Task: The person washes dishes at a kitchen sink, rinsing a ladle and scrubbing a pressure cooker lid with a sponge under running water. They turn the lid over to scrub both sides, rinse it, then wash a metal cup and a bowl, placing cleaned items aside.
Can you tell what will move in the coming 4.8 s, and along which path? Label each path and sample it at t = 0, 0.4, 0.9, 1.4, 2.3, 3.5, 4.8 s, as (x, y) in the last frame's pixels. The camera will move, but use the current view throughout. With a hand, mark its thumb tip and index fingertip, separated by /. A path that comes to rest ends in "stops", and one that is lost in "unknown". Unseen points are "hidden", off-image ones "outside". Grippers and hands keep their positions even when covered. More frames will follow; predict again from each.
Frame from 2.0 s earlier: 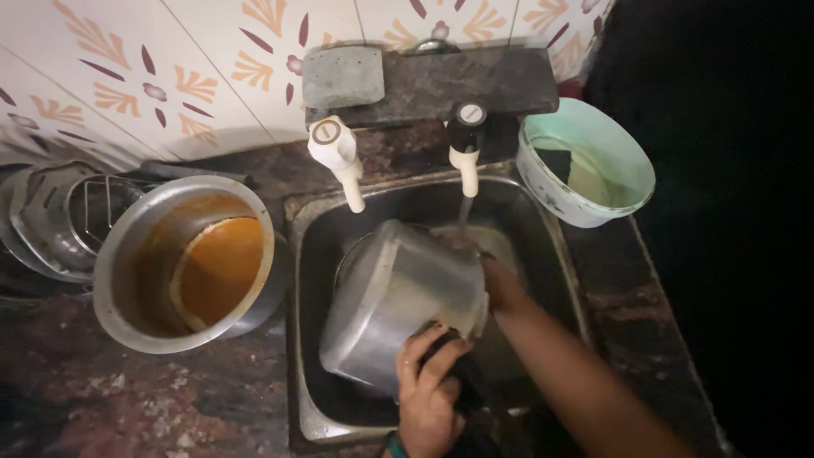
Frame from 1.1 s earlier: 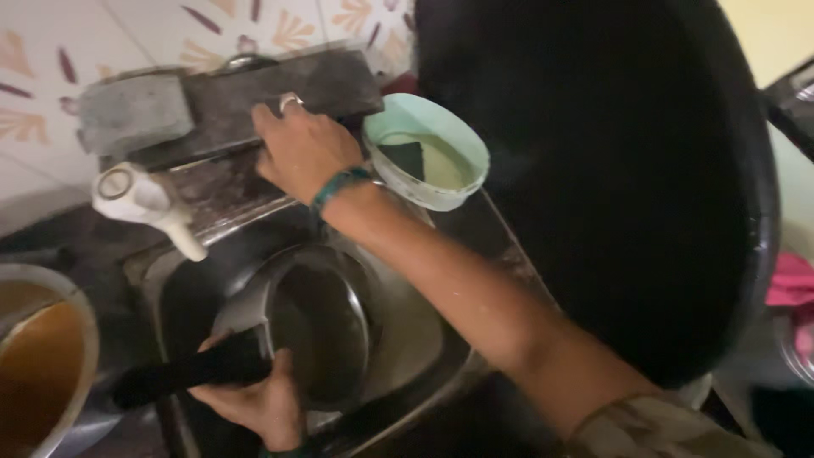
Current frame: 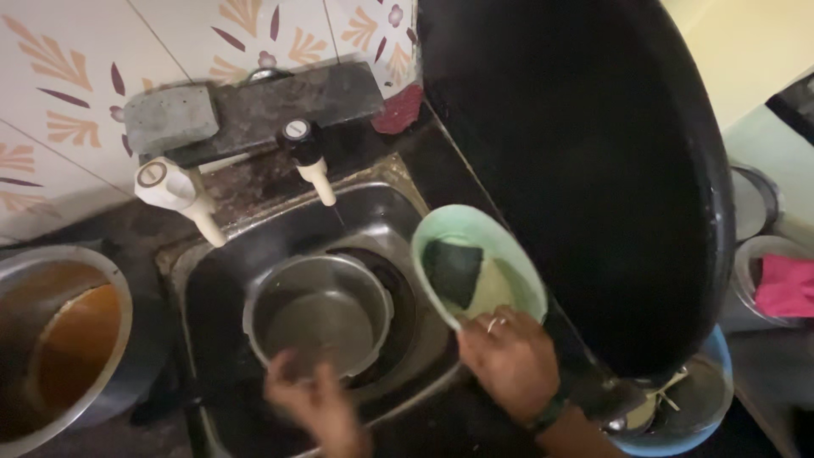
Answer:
light green plastic soap tub: (478, 271) (415, 311) (405, 311) (409, 319) (414, 212) (388, 272) (425, 203)
dark green scrub pad: (453, 271) (453, 271) (395, 269) (383, 290) (500, 281) (362, 266) (526, 271)
left hand: (329, 355)/(286, 348) (367, 305)/(359, 277) (358, 301)/(351, 265) (366, 305)/(365, 271) (363, 206)/(365, 198) (341, 263)/(348, 241) (376, 194)/(362, 183)
right hand: (465, 336)/(461, 321) (426, 360)/(414, 324) (397, 304)/(398, 262) (384, 327)/(368, 309) (524, 270)/(498, 257) (375, 276)/(361, 261) (531, 280)/(538, 251)

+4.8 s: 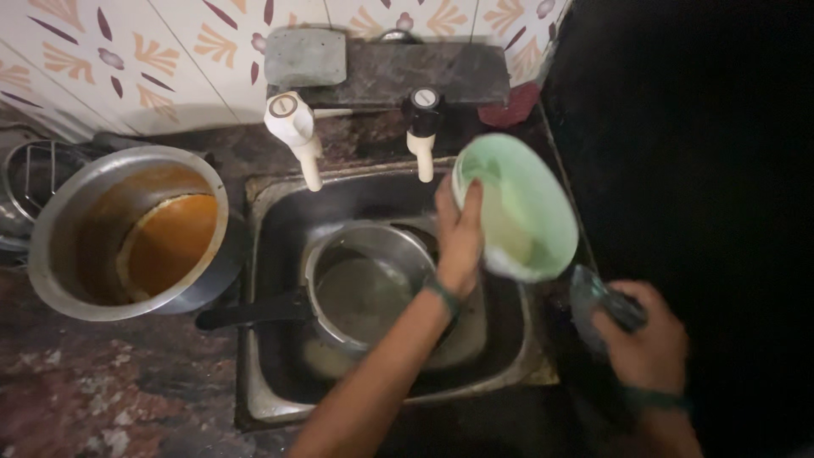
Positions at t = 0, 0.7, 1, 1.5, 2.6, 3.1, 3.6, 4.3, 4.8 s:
steel pressure cooker with black handle: (369, 288) (369, 288) (375, 278) (356, 236) (350, 262) (344, 266) (353, 266) (365, 258) (359, 256)
light green plastic soap tub: (515, 207) (525, 168) stops
dark green scrub pad: (600, 308) (472, 296) (442, 296) hidden hidden (383, 300) (383, 300) (369, 321) (359, 335)
left hand: (474, 185)/(456, 170) (330, 303)/(297, 310) (369, 304)/(310, 312) (363, 248)/(316, 211) (356, 261)/(308, 232) (352, 260)/(301, 235) (350, 262)/(292, 236) (376, 244)/(325, 212) (365, 251)/(316, 219)
right hand: (601, 318)/(617, 292) (479, 292)/(478, 278) (450, 291)/(444, 278) (388, 321)/(384, 304) (372, 341)/(366, 329) unknown

